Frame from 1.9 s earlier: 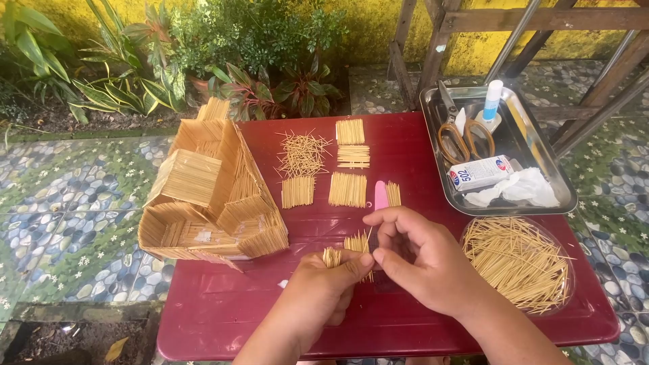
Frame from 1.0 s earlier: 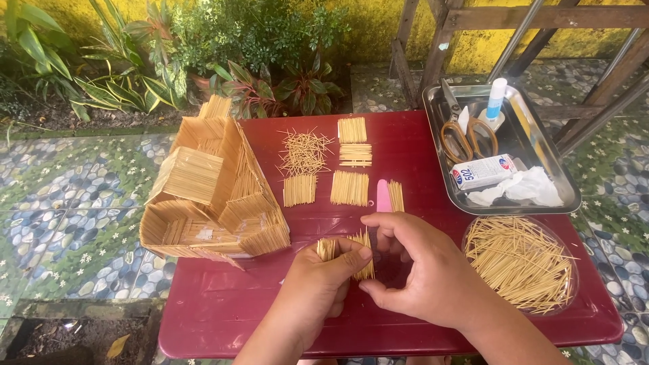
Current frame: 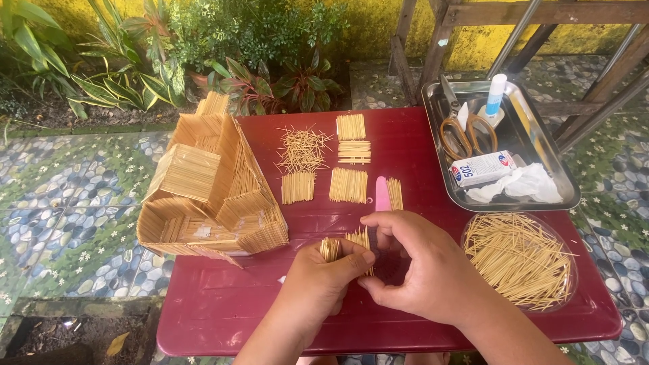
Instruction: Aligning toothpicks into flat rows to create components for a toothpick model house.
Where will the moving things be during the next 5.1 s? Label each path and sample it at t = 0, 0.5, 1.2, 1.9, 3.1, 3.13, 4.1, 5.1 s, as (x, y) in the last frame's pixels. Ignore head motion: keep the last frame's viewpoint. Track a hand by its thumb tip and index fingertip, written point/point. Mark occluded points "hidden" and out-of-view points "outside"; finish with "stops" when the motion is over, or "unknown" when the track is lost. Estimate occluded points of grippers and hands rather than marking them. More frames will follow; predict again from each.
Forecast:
left hand: (371, 254)/(363, 262) (373, 255)/(363, 264) (372, 254)/(361, 265) (372, 254)/(365, 266) (370, 254)/(363, 265) (369, 253)/(363, 265) (338, 261)/(322, 280) (374, 260)/(380, 268)
right hand: (369, 283)/(364, 224) (370, 281)/(363, 224) (370, 280)/(363, 223) (369, 281)/(364, 223) (368, 280)/(363, 223) (368, 280)/(363, 224) (372, 270)/(366, 218) (368, 275)/(354, 240)

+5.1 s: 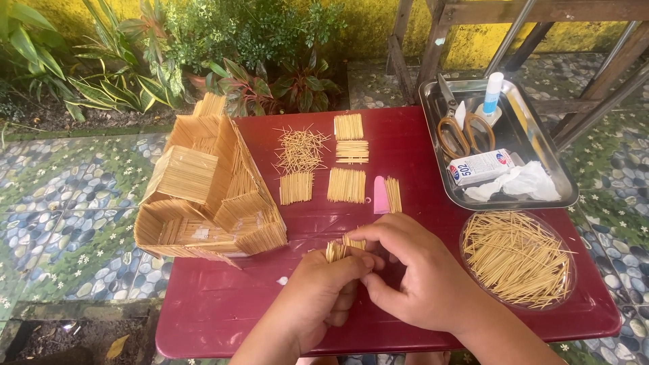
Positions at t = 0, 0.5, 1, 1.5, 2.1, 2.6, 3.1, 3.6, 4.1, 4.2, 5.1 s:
bundle of toothpicks: (336, 251) (344, 261) (331, 253) (321, 247) (322, 248) (324, 247) (326, 249) stops
single toothpick: hidden hidden (385, 261) (367, 251) hidden hidden hidden hidden hidden hidden hidden
left hand: (371, 260)/(377, 267) (371, 283)/(346, 285) (359, 264)/(377, 267) (365, 252)/(355, 258) (367, 251)/(356, 258) (365, 256)/(359, 264) (370, 259)/(361, 267) (368, 262)/(362, 267) (368, 264)/(366, 269) (367, 264)/(366, 269) (371, 264)/(358, 274)
right hand: (365, 274)/(351, 240) (357, 256)/(355, 258) (394, 233)/(400, 249) (369, 283)/(363, 222) (365, 286)/(360, 225) (365, 287)/(359, 227) (366, 286)/(359, 226) (367, 285)/(358, 225) (369, 284)/(362, 223) stops

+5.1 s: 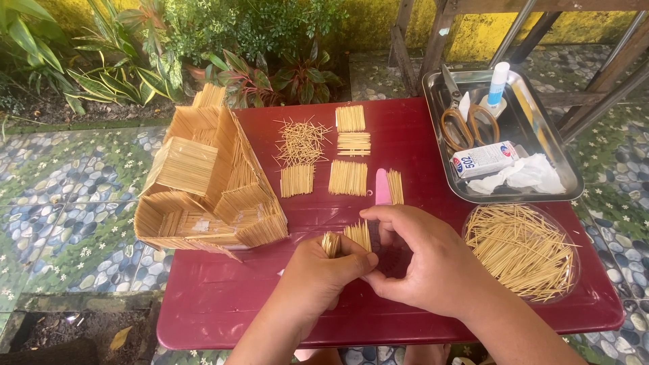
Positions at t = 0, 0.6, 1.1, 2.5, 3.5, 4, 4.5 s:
bundle of toothpicks: (331, 244) (331, 244) (331, 246) (321, 242) (330, 245) (350, 259) (349, 260)
left hand: (373, 259)/(360, 269) (372, 258)/(366, 268) (372, 257)/(368, 264) (347, 250)/(337, 267) (342, 253)/(343, 249) (360, 265)/(354, 269) (365, 261)/(357, 266)
right hand: (370, 275)/(363, 217) (367, 279)/(362, 215) (370, 278)/(363, 216) (365, 284)/(364, 206) (373, 263)/(364, 213) (365, 257)/(364, 257) (378, 249)/(380, 259)

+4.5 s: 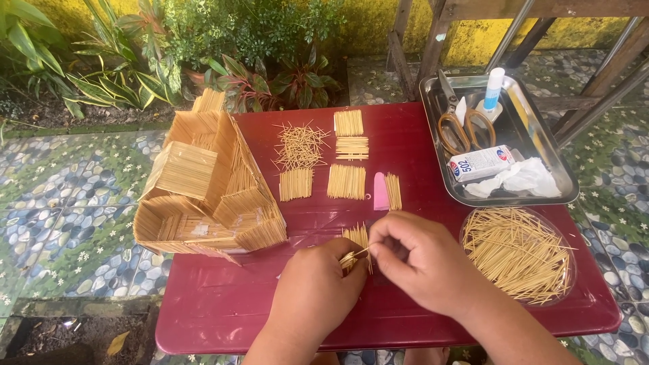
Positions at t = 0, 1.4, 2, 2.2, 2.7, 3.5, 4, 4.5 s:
bundle of toothpicks: (348, 262) (323, 243) stops
left hand: (363, 262)/(355, 268) (364, 247)/(361, 257) (364, 246)/(361, 255) (364, 249)/(360, 258) (363, 246)/(357, 255) (366, 244)/(359, 252) (368, 248)/(363, 255) (366, 250)/(363, 255)
right hand: (376, 251)/(378, 261) (360, 287)/(355, 222) (363, 285)/(356, 221) (364, 283)/(358, 221) (362, 284)/(359, 218) (364, 281)/(361, 216) stops

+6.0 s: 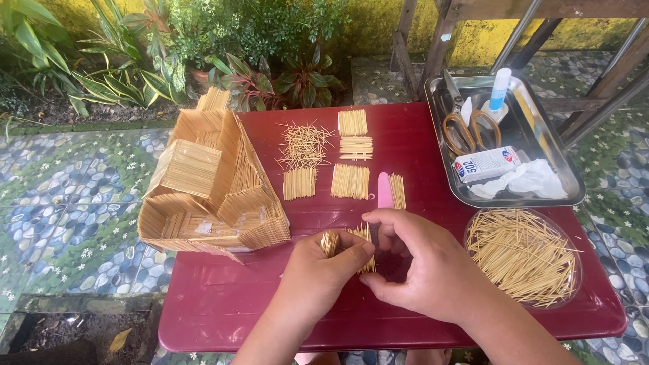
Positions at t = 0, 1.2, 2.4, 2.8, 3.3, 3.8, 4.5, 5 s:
bundle of toothpicks: (330, 242) (329, 250) (354, 261) (354, 263) (338, 252) (330, 248) (325, 244) (323, 244)
single toothpick: hidden hidden hidden hidden (382, 248) (371, 257) hidden hidden
left hand: (370, 246)/(371, 255) (339, 263)/(344, 260) (374, 276)/(351, 283) (375, 277)/(353, 284) (361, 273)/(381, 272) (374, 256)/(366, 265) (368, 248)/(363, 259) (369, 247)/(366, 257)
right hand: (369, 281)/(363, 220) (369, 280)/(362, 220) (368, 258)/(365, 262) (369, 260)/(366, 262) (404, 229)/(407, 242) (388, 251)/(376, 231) (366, 287)/(364, 222) (367, 285)/(365, 222)

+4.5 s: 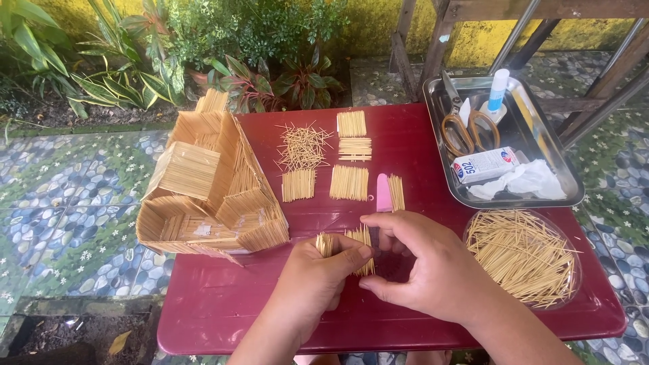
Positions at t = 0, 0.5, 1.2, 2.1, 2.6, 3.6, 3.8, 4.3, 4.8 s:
left hand: (368, 248)/(363, 259) (368, 247)/(365, 257) (368, 247)/(362, 256) (377, 258)/(371, 266) (371, 254)/(370, 258) (368, 249)/(368, 256) (375, 254)/(373, 261) (362, 247)/(360, 254) (365, 245)/(358, 256)
right hand: (365, 286)/(363, 222) (366, 285)/(364, 222) (367, 289)/(371, 232) (377, 232)/(377, 247) (381, 231)/(379, 248) (377, 247)/(369, 251) (376, 243)/(374, 250) (395, 251)/(395, 272) (365, 292)/(363, 212)

